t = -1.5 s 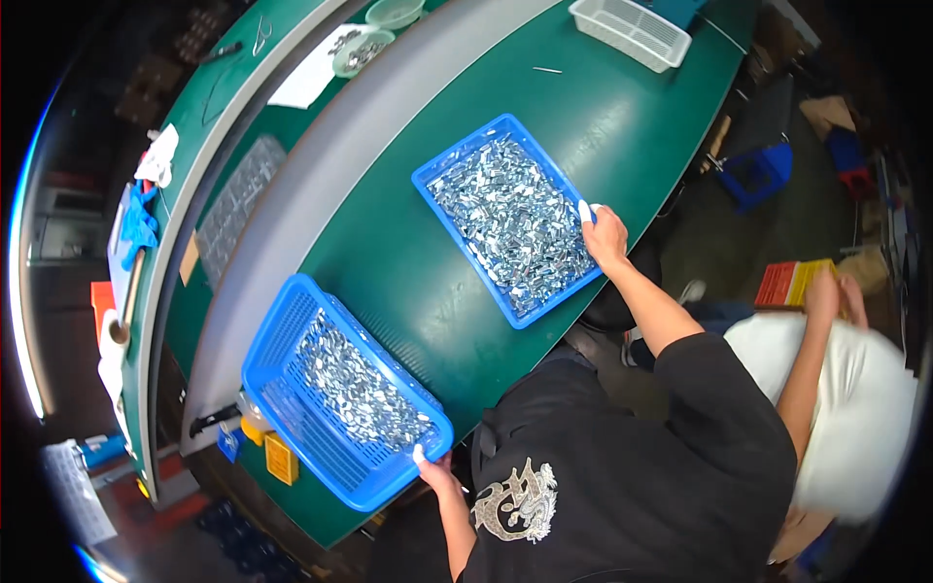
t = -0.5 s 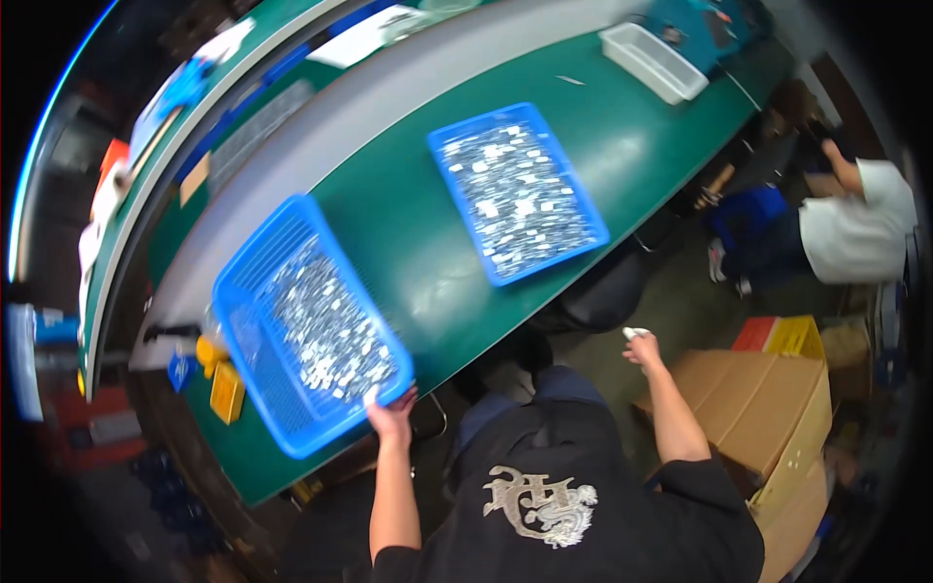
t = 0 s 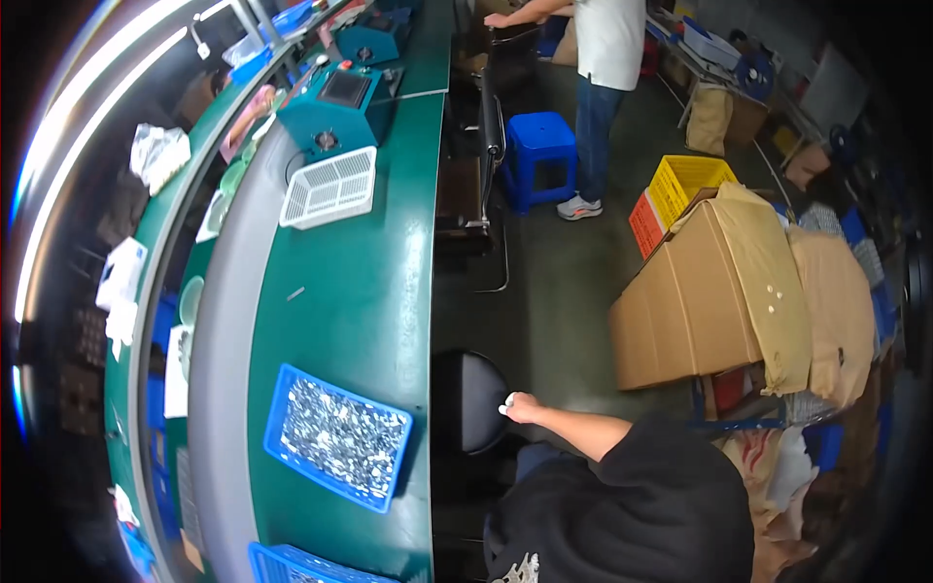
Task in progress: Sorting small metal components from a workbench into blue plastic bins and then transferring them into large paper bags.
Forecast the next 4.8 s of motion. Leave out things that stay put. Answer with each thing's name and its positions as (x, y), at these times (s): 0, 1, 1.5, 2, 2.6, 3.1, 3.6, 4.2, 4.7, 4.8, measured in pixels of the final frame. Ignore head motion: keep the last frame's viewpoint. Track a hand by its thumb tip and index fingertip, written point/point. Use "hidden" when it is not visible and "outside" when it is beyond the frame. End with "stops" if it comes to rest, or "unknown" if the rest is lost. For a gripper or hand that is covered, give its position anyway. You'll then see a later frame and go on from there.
small blue tray of metal parts: (340, 436) (337, 429) (365, 466) (371, 494) (364, 485) (369, 472) (375, 419) (336, 433) (360, 414) (373, 423)
large blue perforated basket of metal parts: (309, 568) (309, 568) (309, 568) (309, 568) (309, 568) (309, 568) outside outside outside outside
left hand: outside (375, 486)/(362, 482) (404, 522)/(389, 520) (426, 553)/(432, 553) (484, 571)/(481, 568) outside outside outside outside outside
right hand: (500, 410)/(509, 409) (543, 429)/(547, 435) (478, 420)/(478, 418) (415, 460)/(419, 452) (421, 449)/(421, 444) (416, 434)/(418, 428) (427, 404)/(431, 395) (304, 495)/(307, 480) (326, 386)/(336, 373) (336, 390)/(345, 387)

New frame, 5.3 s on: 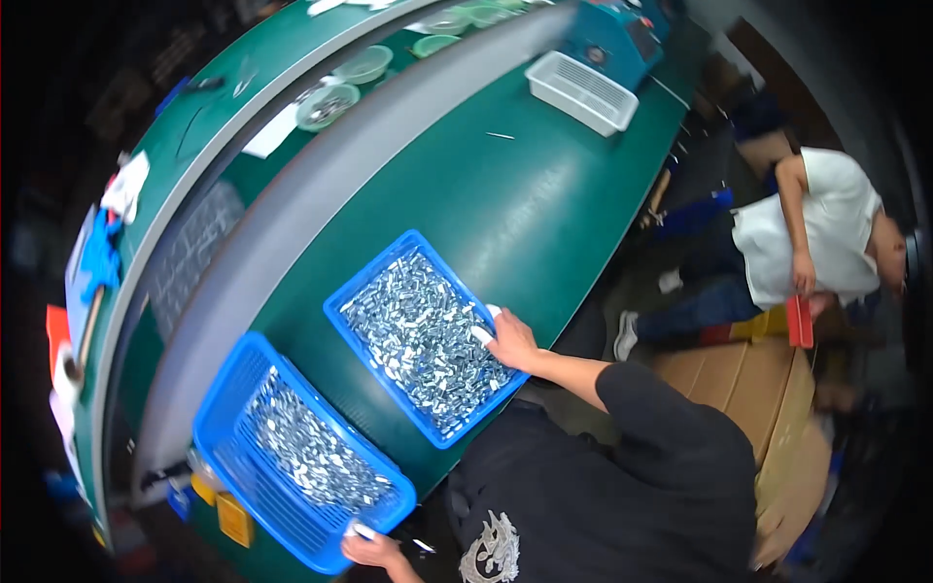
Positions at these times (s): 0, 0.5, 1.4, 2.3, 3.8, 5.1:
small blue tray of metal parts: (426, 338) (431, 340) (421, 340) (416, 303) (422, 341) (477, 340)
large blue perforated basket of metal parts: (303, 452) (315, 445) (290, 461) (293, 469) stops
left hand: (358, 526)/(352, 525) (354, 486)/(349, 478) (369, 511)/(364, 507) (351, 503)/(348, 503) (494, 426)/(485, 422) (431, 401)/(433, 419)
right hand: (483, 331)/(494, 316) (492, 334)/(501, 328) (503, 335)/(509, 320) (465, 251)/(450, 240) (413, 241)/(424, 208) (547, 252)/(561, 256)

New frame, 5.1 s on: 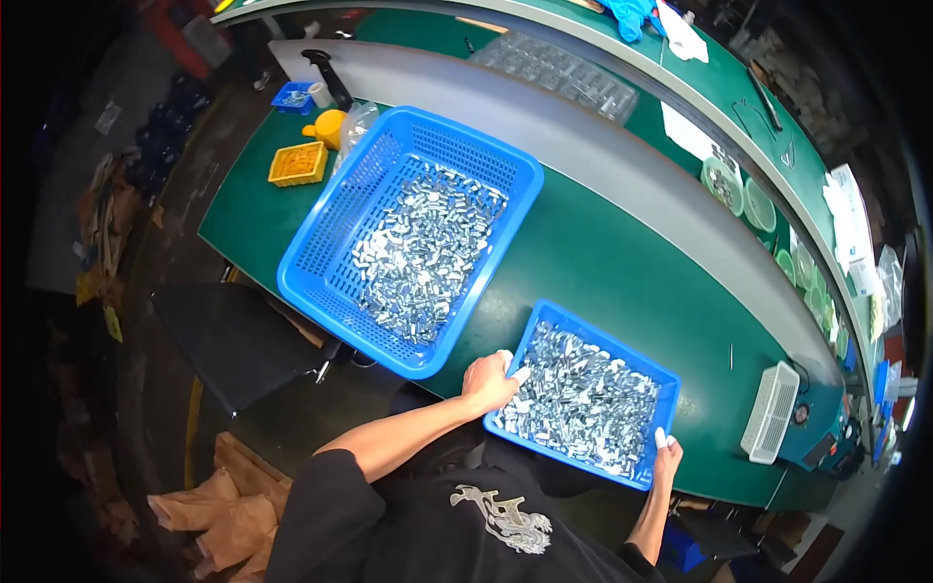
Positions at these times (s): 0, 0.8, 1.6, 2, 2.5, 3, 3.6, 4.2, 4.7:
small blue tray of metal parts: (585, 396) (477, 306) (532, 406) (378, 506) outside (280, 576) outside (370, 543) (516, 433)
left hand: (526, 372)/(505, 377) (388, 283)/(375, 302) (473, 402)/(448, 413) (343, 520)/(351, 518) outside outside outside (320, 565)/(317, 571) (447, 457)/(435, 470)
right hand: (660, 431)/(659, 444) (631, 373)/(629, 379) (671, 370)/(673, 359) (519, 358)/(524, 323) (305, 494)/(310, 486) (243, 496)/(244, 494) (269, 536)/(275, 530) (454, 528)/(465, 532) (618, 399)/(621, 416)

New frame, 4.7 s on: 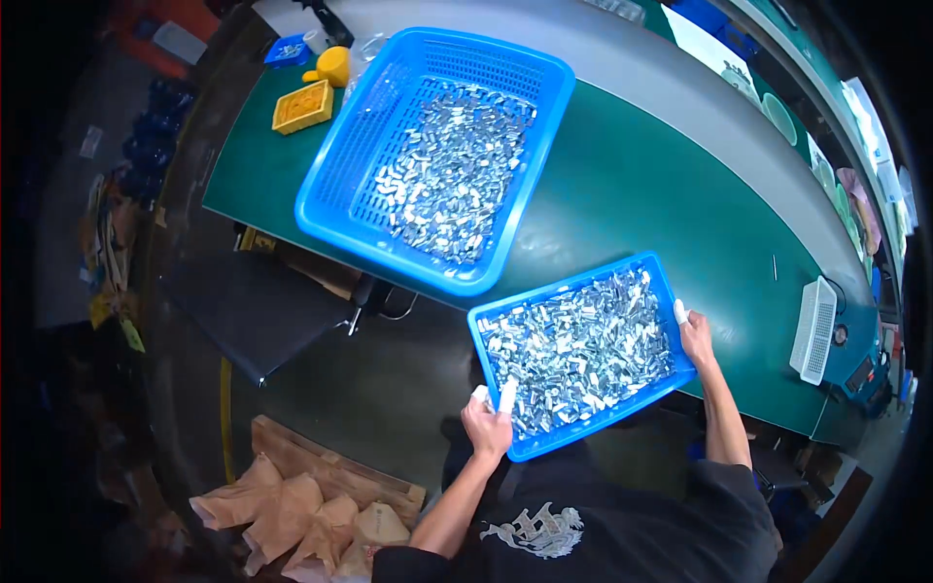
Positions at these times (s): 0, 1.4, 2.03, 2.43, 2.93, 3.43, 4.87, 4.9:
small blue tray of metal parts: (579, 354) (150, 538) hidden hidden hidden hidden hidden hidden
right hand: (678, 308)/(681, 328) (521, 23)/(535, 15) (120, 208)/(129, 194) (104, 252)/(108, 252) (122, 260)/(127, 262) (104, 254)/(104, 255) (103, 199)/(105, 201) (103, 198)/(105, 200)

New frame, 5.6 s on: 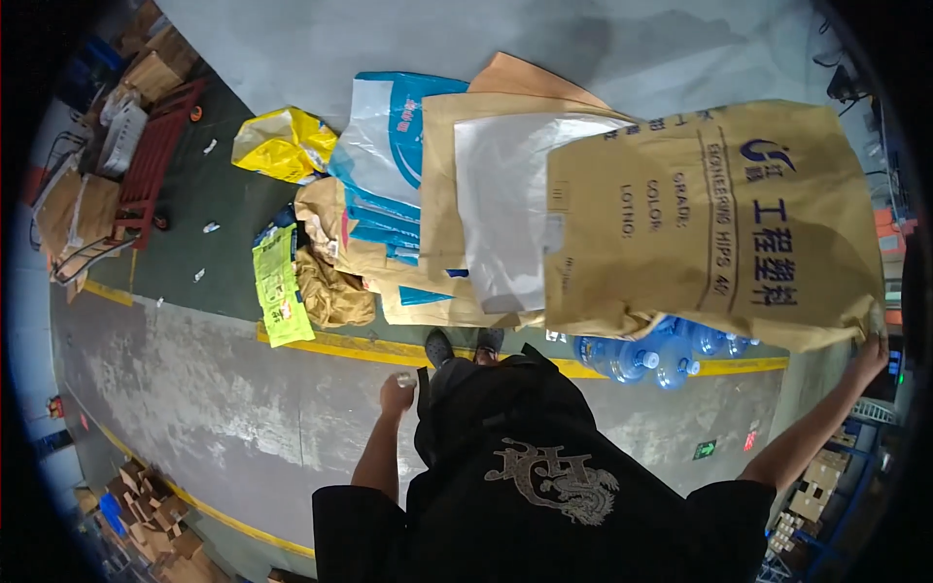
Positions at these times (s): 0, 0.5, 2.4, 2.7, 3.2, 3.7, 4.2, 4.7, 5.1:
brown paper sack with blue print: (714, 226) (763, 314) (476, 458) (413, 429) outside outside outside outside outside
left hand: (414, 381)/(406, 374) (439, 334)/(429, 325) (437, 459)/(430, 460) outside/(320, 578) outside outside outside outside outside
right hand: (876, 332)/(877, 320) (877, 454)/(882, 448) unknown

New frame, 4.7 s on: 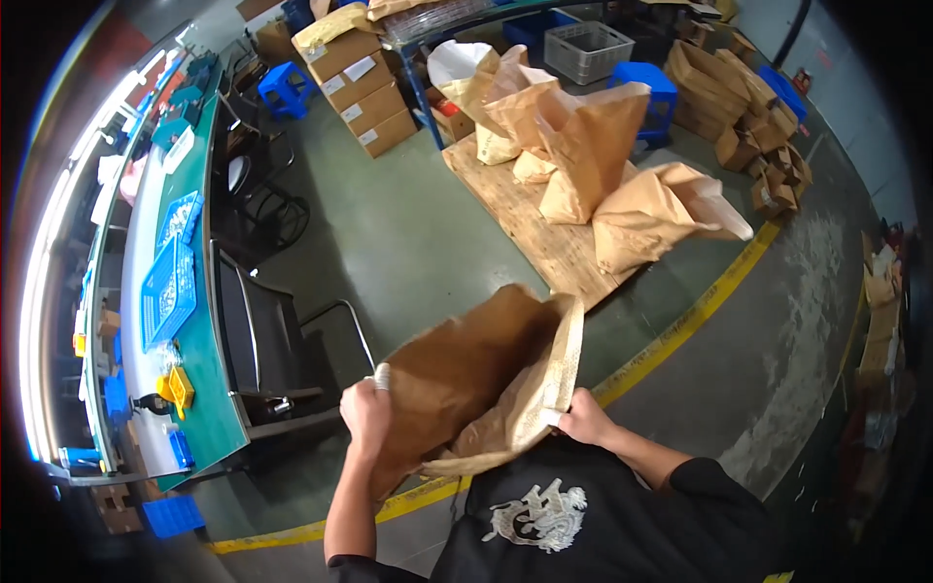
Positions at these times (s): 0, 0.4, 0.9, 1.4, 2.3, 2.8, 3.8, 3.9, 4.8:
brown paper sack with blue print: (474, 386) (405, 262) (398, 165) (363, 122) (281, 124) (279, 126) (307, 124) (308, 123) (330, 110)
left hand: (385, 373)/(378, 396) (430, 279)/(422, 293) (408, 159)/(409, 163) (371, 103)/(373, 108) (281, 132)/(278, 133) (274, 139)/(272, 144) (296, 136)/(293, 142) (295, 136)/(293, 141) (302, 129)/(297, 137)
right hand: (546, 413)/(544, 412) (500, 248)/(498, 254) (465, 146)/(475, 147) (402, 101)/(412, 105) (292, 118)/(296, 120) (360, 18)/(363, 3) outside outside (370, 29)/(372, 23)

